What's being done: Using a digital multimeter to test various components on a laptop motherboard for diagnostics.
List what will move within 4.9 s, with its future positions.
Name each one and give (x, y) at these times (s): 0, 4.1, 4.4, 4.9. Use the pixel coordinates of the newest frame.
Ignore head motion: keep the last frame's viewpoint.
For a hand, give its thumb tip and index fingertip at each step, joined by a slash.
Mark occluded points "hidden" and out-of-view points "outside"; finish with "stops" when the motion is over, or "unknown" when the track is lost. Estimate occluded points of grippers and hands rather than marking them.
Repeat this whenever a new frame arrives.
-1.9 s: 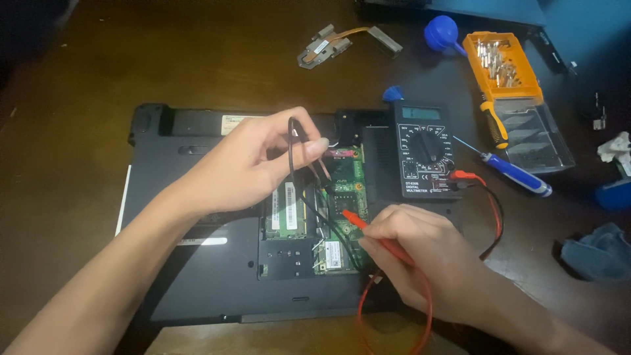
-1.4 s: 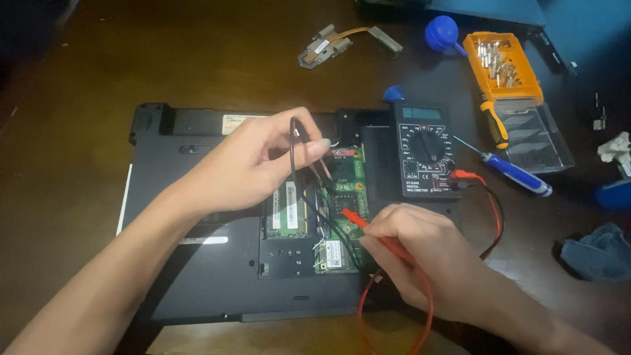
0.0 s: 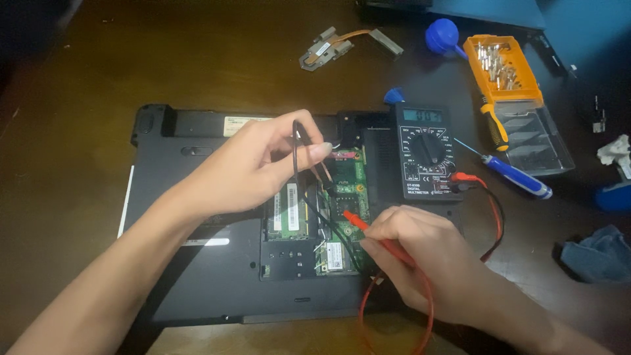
red multimeter probe: (379, 238) (401, 238) (397, 220) (473, 177)
black multimeter probe: (314, 157) hidden (280, 270) (335, 151)
right hand: (369, 252)/(372, 246) (387, 263)/(392, 255) (387, 239)/(383, 215) (467, 188)/(473, 177)

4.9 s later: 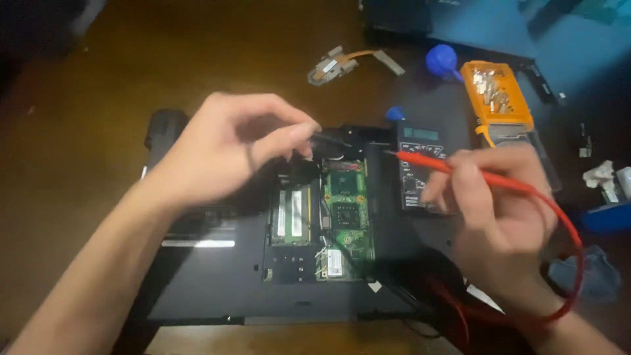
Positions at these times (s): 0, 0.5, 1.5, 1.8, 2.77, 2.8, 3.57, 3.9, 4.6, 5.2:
red multimeter probe: (456, 170) (392, 217) (380, 244) (407, 203) (371, 238) (369, 235) (348, 216) (341, 212) stops
black multimeter probe: (320, 141) (313, 95) (264, 77) (303, 137) (284, 141) (285, 139) (297, 137) (297, 140) stops
left hand: (302, 132)/(310, 128) (310, 57)/(330, 95) (242, 52)/(267, 66) (297, 104)/(308, 145) (303, 154)/(304, 158) (304, 152)/(303, 156) (311, 149)/(308, 154) (311, 149)/(304, 157) (311, 151)/(295, 163) (311, 151)/(299, 160)
right hand: (450, 181)/(456, 170) (402, 233)/(389, 219) (375, 282)/(352, 257) (435, 219)/(389, 204) (355, 237)/(353, 228) (354, 236)/(352, 226) (351, 231)/(336, 215) (345, 230)/(334, 214) stops

